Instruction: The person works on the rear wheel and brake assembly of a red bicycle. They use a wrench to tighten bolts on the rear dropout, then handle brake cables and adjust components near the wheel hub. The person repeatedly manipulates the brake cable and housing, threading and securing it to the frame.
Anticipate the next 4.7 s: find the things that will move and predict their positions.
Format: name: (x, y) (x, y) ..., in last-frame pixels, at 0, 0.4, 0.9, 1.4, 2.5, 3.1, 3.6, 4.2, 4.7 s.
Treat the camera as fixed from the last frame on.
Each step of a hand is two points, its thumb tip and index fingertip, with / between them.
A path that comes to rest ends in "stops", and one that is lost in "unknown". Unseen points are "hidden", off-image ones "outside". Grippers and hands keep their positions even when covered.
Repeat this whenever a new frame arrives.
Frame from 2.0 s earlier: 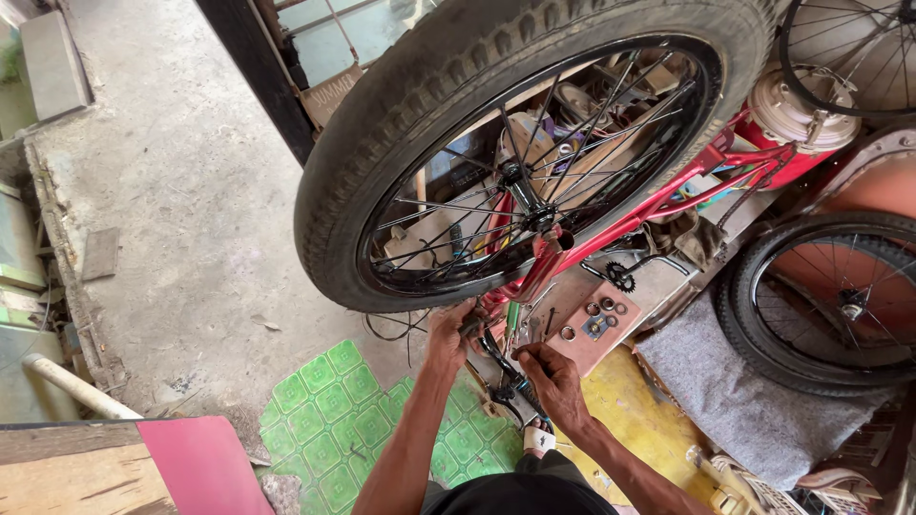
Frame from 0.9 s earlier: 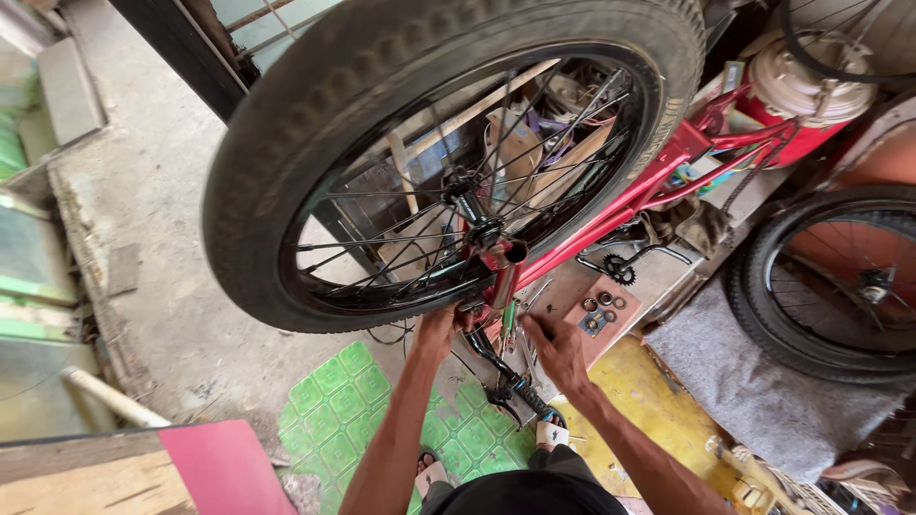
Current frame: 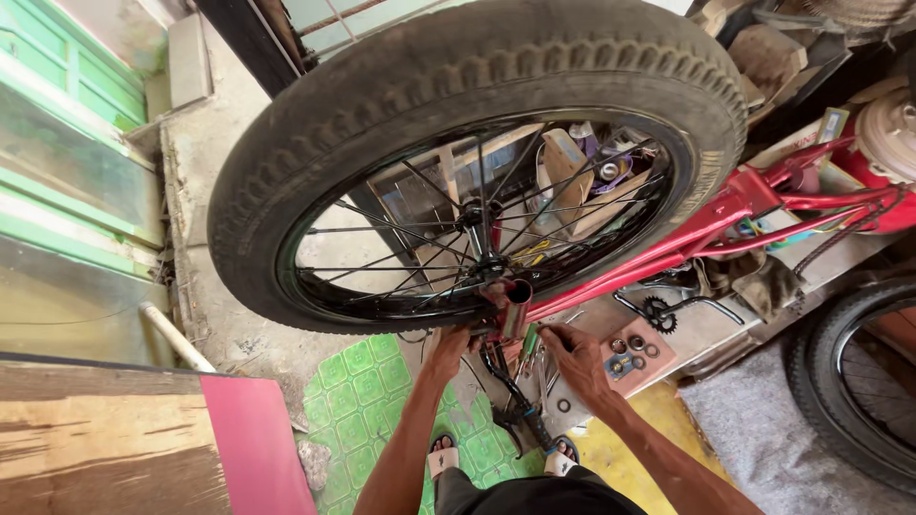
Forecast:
black brake caliper with cable: (474, 338) (484, 343) (481, 338) (455, 329) (470, 393) (468, 397) (472, 400) (472, 402) (468, 368)
left hand: (472, 319)/(483, 315) (483, 314)/(497, 327) (479, 315)/(495, 319) (466, 314)/(474, 325) (478, 369)/(485, 392) (478, 373)/(484, 397) (481, 376)/(492, 394) (478, 376)/(496, 391) (476, 346)/(483, 358)
right hand: (545, 333)/(541, 328) (530, 347)/(526, 340) (528, 352)/(525, 345) (532, 360)/(525, 356) (527, 373)/(507, 369) (526, 374)/(516, 376) (512, 391)/(512, 373) (499, 390)/(498, 376) (505, 375)/(506, 357)

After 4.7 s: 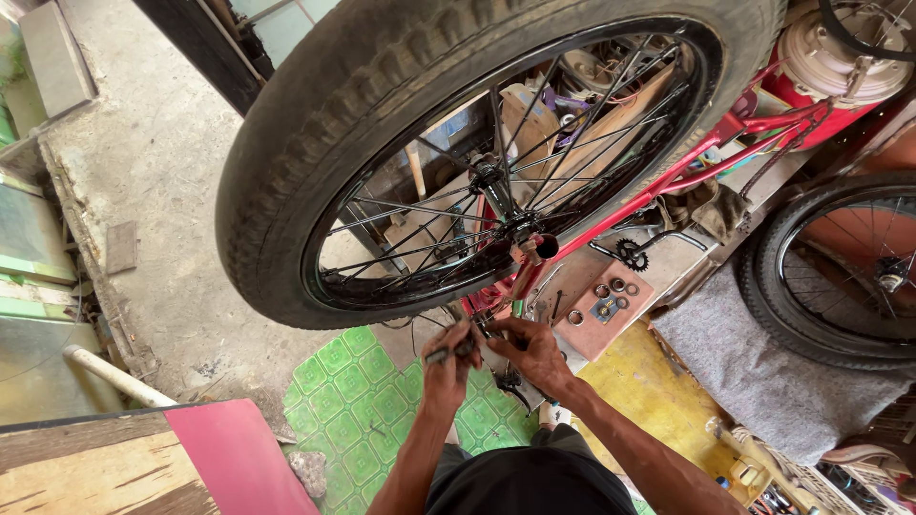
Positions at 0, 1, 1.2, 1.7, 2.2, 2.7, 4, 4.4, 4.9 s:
black brake caliper with cable: (458, 345) (467, 312) (475, 307) (466, 306) (440, 311) (416, 332) (415, 337) (435, 331) (455, 318)
left hand: (462, 324)/(470, 333) (472, 292)/(478, 299) (472, 286)/(484, 294) (468, 286)/(477, 292) (448, 299)/(448, 297) (420, 312)/(423, 313) (418, 309)/(423, 318) (442, 306)/(449, 319) (455, 296)/(467, 306)
right hand: (492, 343)/(489, 328) (531, 354)/(528, 345) (536, 354)/(533, 345) (538, 336)/(535, 326) (538, 339)/(532, 330) (569, 347)/(563, 340) (570, 357)/(565, 351) (565, 360)/(560, 354) (557, 325)/(547, 313)

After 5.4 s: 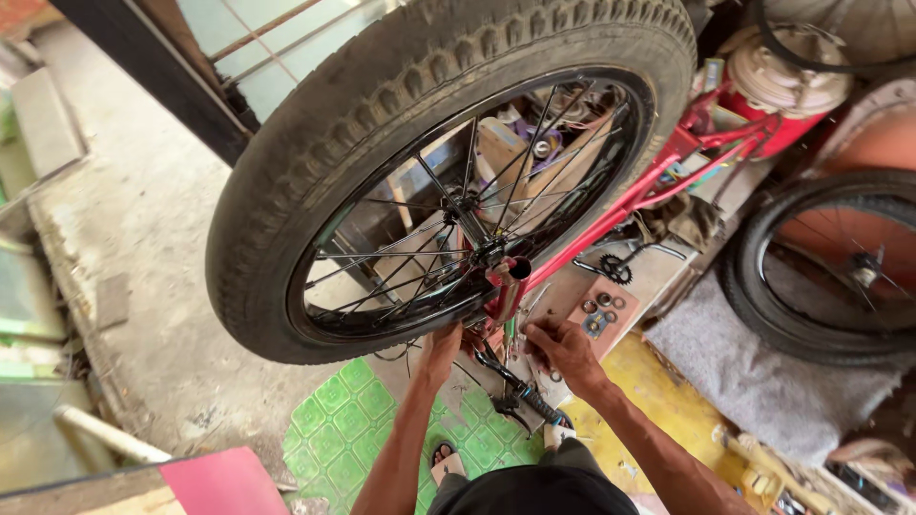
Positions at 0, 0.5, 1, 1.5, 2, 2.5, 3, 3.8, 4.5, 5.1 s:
black brake caliper with cable: (467, 330) (461, 331) (441, 340) (429, 350) (431, 356) (441, 350) (441, 347) (441, 347) (435, 350) (439, 342)
left hand: (462, 310)/(478, 317) (461, 310)/(478, 323) (430, 316)/(460, 335) (440, 328)/(455, 339) (441, 336)/(454, 340) (444, 325)/(461, 334) stops
right hand: (530, 329)/(524, 333) (543, 345)/(532, 334) (518, 326)/(507, 323) (493, 309)/(485, 303) (482, 304)/(473, 301) (485, 302)/(478, 299) (486, 300)/(480, 297) (488, 300)/(481, 296) (488, 300)/(478, 299) (482, 302)/(472, 296)

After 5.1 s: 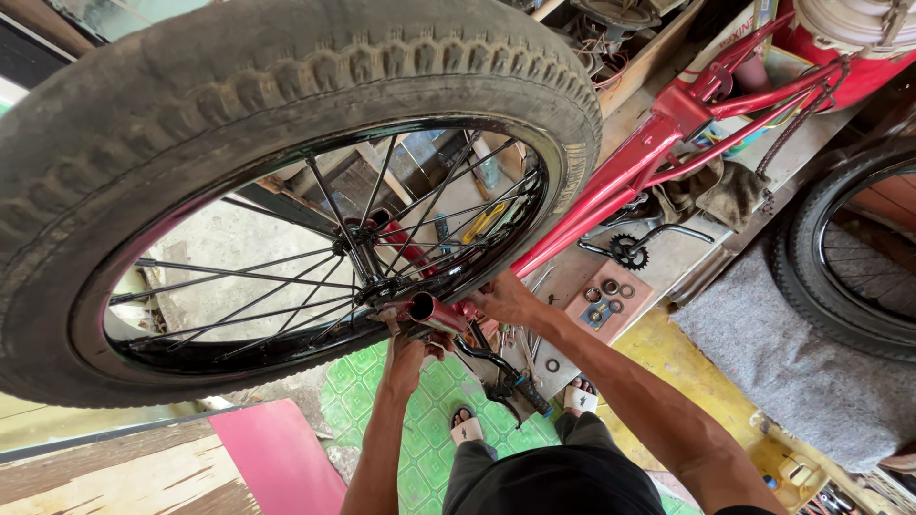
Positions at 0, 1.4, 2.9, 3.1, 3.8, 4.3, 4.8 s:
black brake caliper with cable: (421, 333) (431, 328) (445, 328) (446, 331) stops
left hand: (429, 318)/(444, 325) (428, 303)/(449, 322) (443, 307)/(461, 313) (442, 307)/(460, 316) (445, 310)/(460, 319) stops
right hand: (462, 295)/(454, 287) (475, 288)/(459, 280) (465, 298)/(460, 285) (462, 295)/(462, 290) (543, 353)/(546, 357) (522, 352)/(528, 350) (524, 332)/(528, 329)

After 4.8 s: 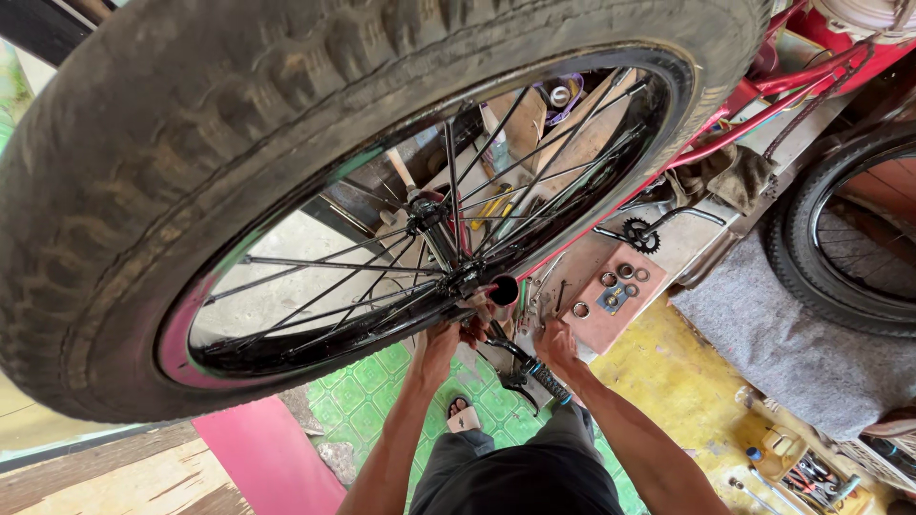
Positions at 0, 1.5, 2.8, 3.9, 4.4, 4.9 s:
black brake caliper with cable: (465, 328) (463, 323) (434, 317) (457, 308) (484, 306) hidden
silver wrench: hidden (545, 284) (542, 304) (527, 289) (572, 283) (554, 339)
left hand: (468, 298)/(486, 308) (470, 294)/(485, 302) (432, 295)/(446, 302) (450, 280)/(466, 288) (480, 280)/(495, 296) (406, 263)/(428, 250)
right hand: (533, 320)/(536, 316) (540, 281)/(537, 293) (513, 295)/(504, 283) (501, 284)/(495, 279) (546, 275)/(535, 277) (530, 333)/(535, 313)

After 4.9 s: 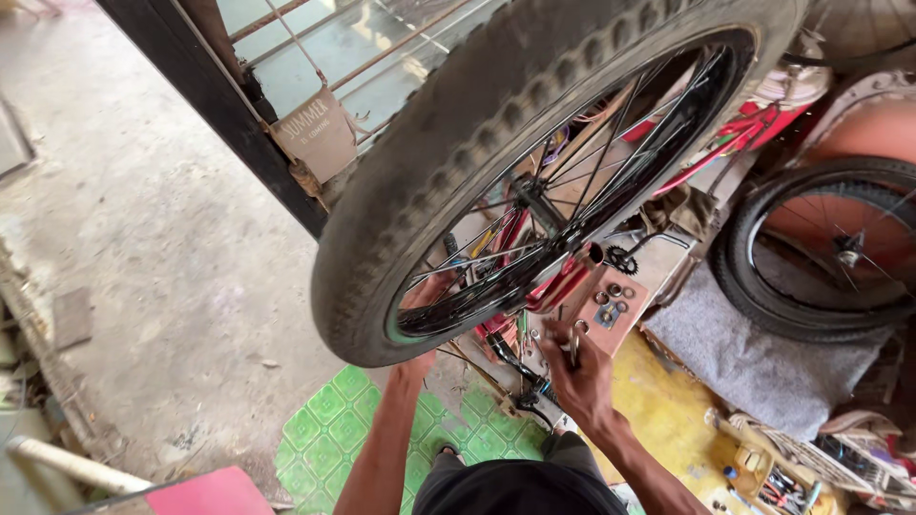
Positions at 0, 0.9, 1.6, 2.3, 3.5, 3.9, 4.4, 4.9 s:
silver wrench: (572, 348) (564, 321) hidden hidden (603, 326) (599, 344) (572, 337) (545, 332)
left hand: (427, 286)/(444, 275) (463, 286)/(472, 269) (494, 276)/(519, 275) (527, 345)/(503, 286) (499, 330)/(486, 292) (485, 334)/(492, 348) (446, 318)/(472, 328) (449, 328)/(452, 335)
right hand: (550, 344)/(550, 326) (537, 308)/(545, 300) (601, 314)/(609, 323) (623, 310)/(636, 325) (576, 305)/(594, 330) (579, 342)/(564, 338) (558, 331)/(547, 317) (525, 324)/(520, 297)

